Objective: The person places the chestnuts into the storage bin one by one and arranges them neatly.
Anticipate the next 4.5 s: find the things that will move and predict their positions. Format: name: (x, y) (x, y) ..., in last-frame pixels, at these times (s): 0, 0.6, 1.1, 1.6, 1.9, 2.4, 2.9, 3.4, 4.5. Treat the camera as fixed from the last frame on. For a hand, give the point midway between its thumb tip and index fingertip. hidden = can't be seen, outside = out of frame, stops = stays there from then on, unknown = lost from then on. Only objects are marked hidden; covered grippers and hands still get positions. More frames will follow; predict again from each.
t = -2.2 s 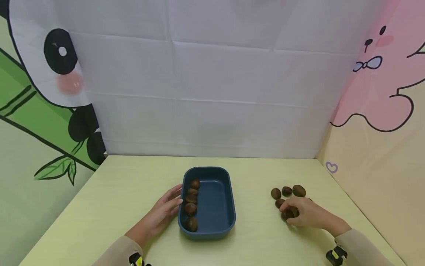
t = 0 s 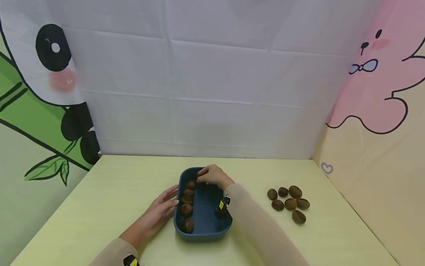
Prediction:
brown chestnut: (299, 217) (299, 217) (299, 217) (299, 217) (299, 217) (299, 217) (299, 217) (298, 216) (256, 186)
right hand: (191, 177) (194, 180) (193, 170) (202, 173) (221, 178) (258, 191) (287, 208) (289, 213) (248, 186)

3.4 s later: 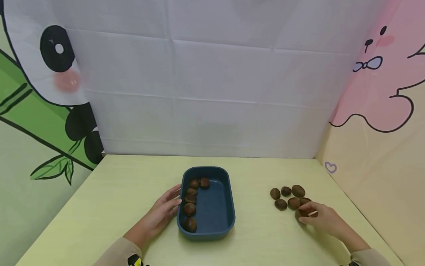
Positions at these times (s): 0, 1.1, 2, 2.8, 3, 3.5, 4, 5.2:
brown chestnut: (301, 216) (259, 185) (207, 185) (203, 192) stops
right hand: (292, 213) (251, 185) (201, 186) (197, 191) (197, 190) (199, 186) (228, 183) (271, 202)

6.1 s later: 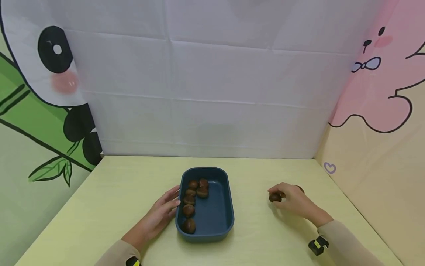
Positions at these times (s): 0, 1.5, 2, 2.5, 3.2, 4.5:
brown chestnut: (275, 197) (203, 199) stops
right hand: (265, 196) (194, 201) (193, 202) (193, 201) (223, 190) (282, 203)

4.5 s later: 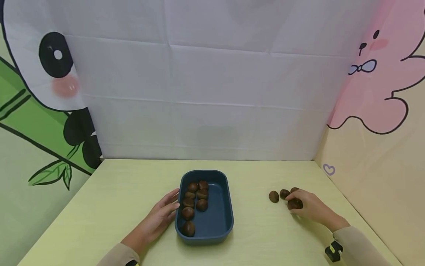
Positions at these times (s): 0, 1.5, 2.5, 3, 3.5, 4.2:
brown chestnut: (294, 205) (239, 191) (201, 212) stops
right hand: (282, 205) (230, 191) (192, 214) (192, 212) (192, 209) (218, 194)

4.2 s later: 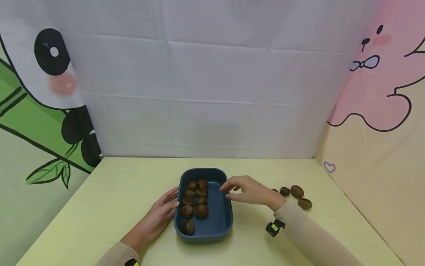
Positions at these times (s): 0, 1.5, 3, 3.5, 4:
brown chestnut: (305, 203) (305, 205) (243, 193) (212, 210) (202, 225)
right hand: (218, 193) (294, 204) (234, 193) (204, 210) (194, 225)

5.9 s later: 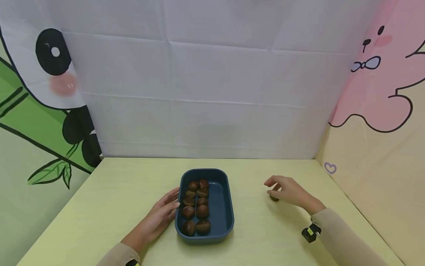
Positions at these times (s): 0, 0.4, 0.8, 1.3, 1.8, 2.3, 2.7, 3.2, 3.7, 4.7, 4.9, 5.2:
brown chestnut: (274, 197) (274, 195) (274, 196) (270, 196) (251, 183) (224, 183) (214, 192) (213, 199) (213, 202) stops
right hand: (260, 188) (265, 191) (265, 196) (261, 195) (243, 183) (218, 184) (207, 192) (206, 200) (207, 199) (250, 184) (264, 184) (272, 188)

